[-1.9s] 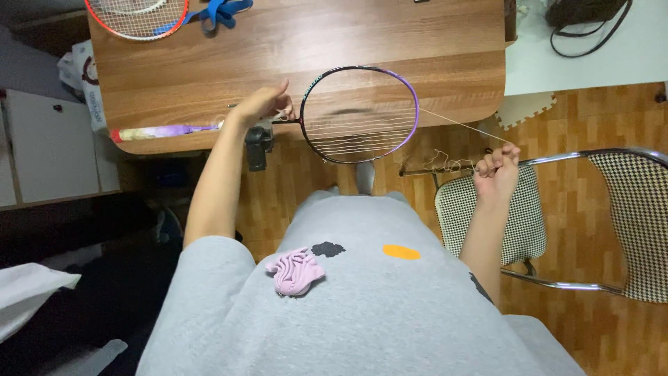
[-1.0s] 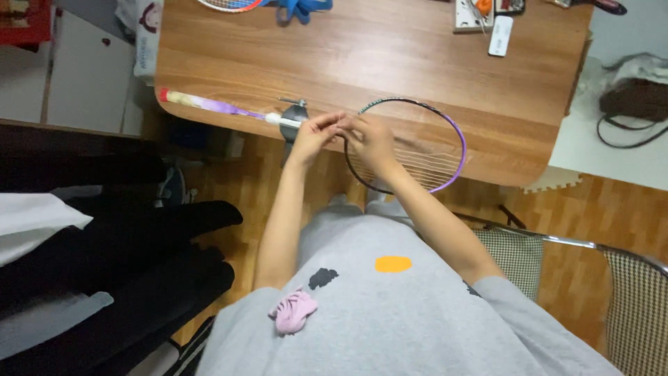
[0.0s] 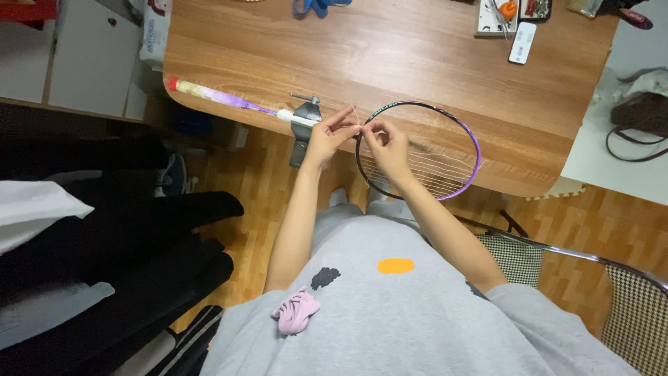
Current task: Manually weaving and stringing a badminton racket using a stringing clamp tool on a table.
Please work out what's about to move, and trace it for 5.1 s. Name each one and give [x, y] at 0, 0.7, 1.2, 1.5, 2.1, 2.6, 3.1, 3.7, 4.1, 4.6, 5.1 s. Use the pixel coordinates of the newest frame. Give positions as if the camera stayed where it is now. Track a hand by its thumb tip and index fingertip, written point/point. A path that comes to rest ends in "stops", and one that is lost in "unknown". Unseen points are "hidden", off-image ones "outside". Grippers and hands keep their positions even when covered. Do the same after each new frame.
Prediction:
thin white racket string: [361, 126] [353, 128] [354, 123] [354, 122] [351, 118] [350, 118] [362, 127] [356, 112] [353, 113] [372, 111] [372, 109]
left hand: [356, 130]/[354, 106] [349, 129]/[347, 110] [350, 124]/[354, 123] [348, 121]/[353, 121] [346, 116]/[353, 119] [344, 114]/[352, 116] [356, 125]/[362, 130] [345, 122]/[348, 104] [349, 114]/[351, 111] [367, 120]/[372, 111] [366, 111]/[368, 110]
right hand: [364, 129]/[365, 130] [354, 129]/[360, 127] [355, 127]/[356, 125] [355, 129]/[356, 130] [350, 121]/[352, 120] [354, 119]/[354, 119] [383, 122]/[376, 129] [371, 118]/[369, 110] [356, 116]/[361, 114] [382, 92]/[379, 98] [382, 95]/[375, 92]

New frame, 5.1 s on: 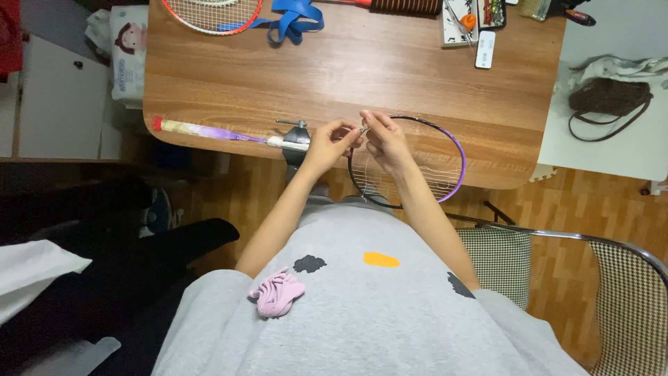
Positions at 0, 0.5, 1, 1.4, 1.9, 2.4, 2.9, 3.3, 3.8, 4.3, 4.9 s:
thin white racket string: [362, 129] [341, 127] [339, 124] [397, 151] [448, 175] [515, 217] [485, 181] [492, 179] [479, 182] [474, 179] [472, 177]
left hand: [356, 132]/[358, 131] [336, 125]/[338, 127] [312, 120]/[314, 121] [301, 125]/[298, 119] [417, 180]/[422, 179] [471, 171]/[475, 178] [478, 179]/[466, 169] [486, 181]/[483, 183] [469, 187]/[464, 187] stops
right hand: [370, 116]/[363, 113] [347, 132]/[346, 121] [366, 121]/[360, 128] [439, 140]/[443, 139] [476, 168]/[465, 178] [579, 243]/[581, 240] [505, 182]/[505, 173] [504, 186]/[504, 176] [487, 177]/[484, 172] [483, 171]/[477, 167] [479, 168]/[475, 164]

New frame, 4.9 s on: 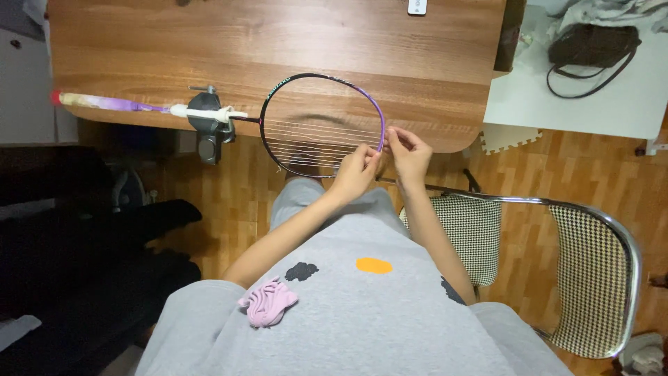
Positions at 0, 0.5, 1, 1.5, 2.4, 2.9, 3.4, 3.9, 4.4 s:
thin white racket string: [384, 141] [384, 127] [381, 126] [330, 126] [304, 130] [307, 125] stops
left hand: [377, 156]/[375, 158] [377, 141]/[372, 134] [377, 130]/[367, 130] [328, 129]/[322, 125] [224, 108]/[231, 97] [236, 109]/[240, 99] [242, 118]/[249, 107] [239, 102]/[247, 99] [243, 102]/[249, 98]
right hand: [392, 131]/[390, 126] [388, 129]/[388, 123] [385, 131]/[385, 125] [334, 132]/[336, 128] [255, 109]/[254, 111] [257, 109]/[260, 109] [263, 107]/[268, 110] stops

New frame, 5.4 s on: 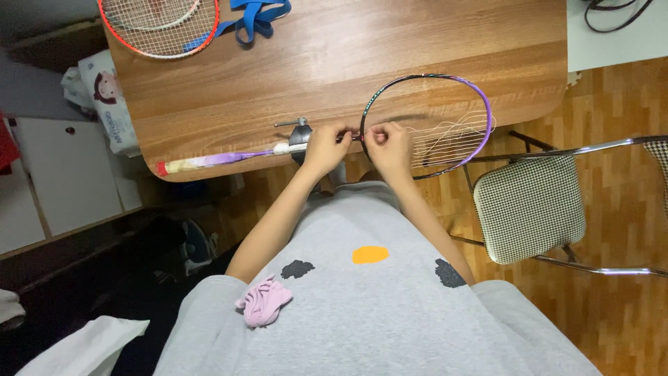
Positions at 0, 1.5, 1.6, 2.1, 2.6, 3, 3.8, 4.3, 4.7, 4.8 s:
thin white racket string: [417, 134] [419, 133] [418, 133] [417, 132] [353, 123] [274, 146] [318, 166] [347, 167] [241, 190] [231, 207]
left hand: [351, 134]/[356, 128] [346, 139]/[358, 133] [346, 139]/[358, 134] [356, 133]/[355, 131] [330, 109]/[328, 115] [162, 150]/[150, 147] [310, 139]/[317, 152] [343, 171]/[351, 176] [166, 238]/[183, 243] [126, 281]/[150, 279]
right hand: [369, 131]/[373, 132] [371, 130]/[376, 132] [371, 130]/[375, 132] [368, 131]/[373, 133] [370, 131]/[371, 121] [346, 146]/[346, 132] [315, 180]/[303, 169] [353, 141]/[356, 141] [322, 128]/[318, 136] [340, 119]/[340, 125]

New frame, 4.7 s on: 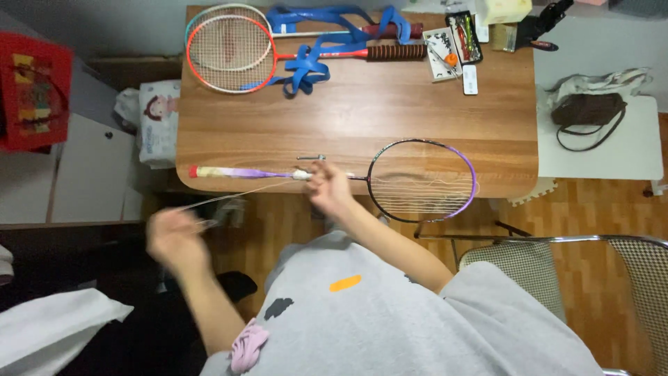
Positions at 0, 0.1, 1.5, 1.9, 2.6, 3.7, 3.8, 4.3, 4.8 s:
thin white racket string: [245, 193] [232, 207] [317, 248] [339, 261] [303, 253] [327, 233] [282, 218] [334, 230] [249, 234]
left hand: [169, 215]/[181, 224] [118, 244]/[139, 250] [292, 288]/[300, 299] [316, 286]/[328, 288] [180, 331]/[200, 323] [320, 245]/[330, 244] [238, 239]/[243, 253] [322, 230]/[327, 236] [157, 257]/[177, 257]
right hand: [325, 163]/[320, 167] [341, 162]/[340, 166] [362, 168]/[355, 172] outside [350, 206]/[343, 194] [308, 300]/[303, 300] [324, 241]/[315, 232] [313, 295]/[308, 295] [351, 195]/[345, 194]

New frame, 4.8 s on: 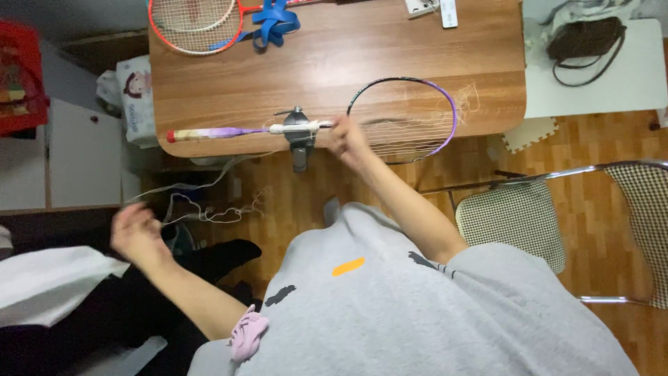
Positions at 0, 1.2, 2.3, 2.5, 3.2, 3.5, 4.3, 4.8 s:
thin white racket string: [219, 183] [292, 143] [475, 134] [495, 137] [493, 156] [451, 158] [445, 150] [435, 152]
left hand: [127, 212]/[148, 211] [280, 154]/[280, 159] [311, 154]/[316, 161] [305, 153]/[311, 158] [329, 145]/[325, 149] [446, 153]/[454, 165] [434, 153]/[438, 152] [430, 154]/[432, 158]
right hand: [322, 136]/[315, 136] [312, 162]/[308, 160] [533, 144]/[529, 146] [580, 167]/[545, 160] [552, 184]/[553, 182] [458, 225]/[441, 217] [454, 151]/[453, 150] [441, 158]/[440, 153]

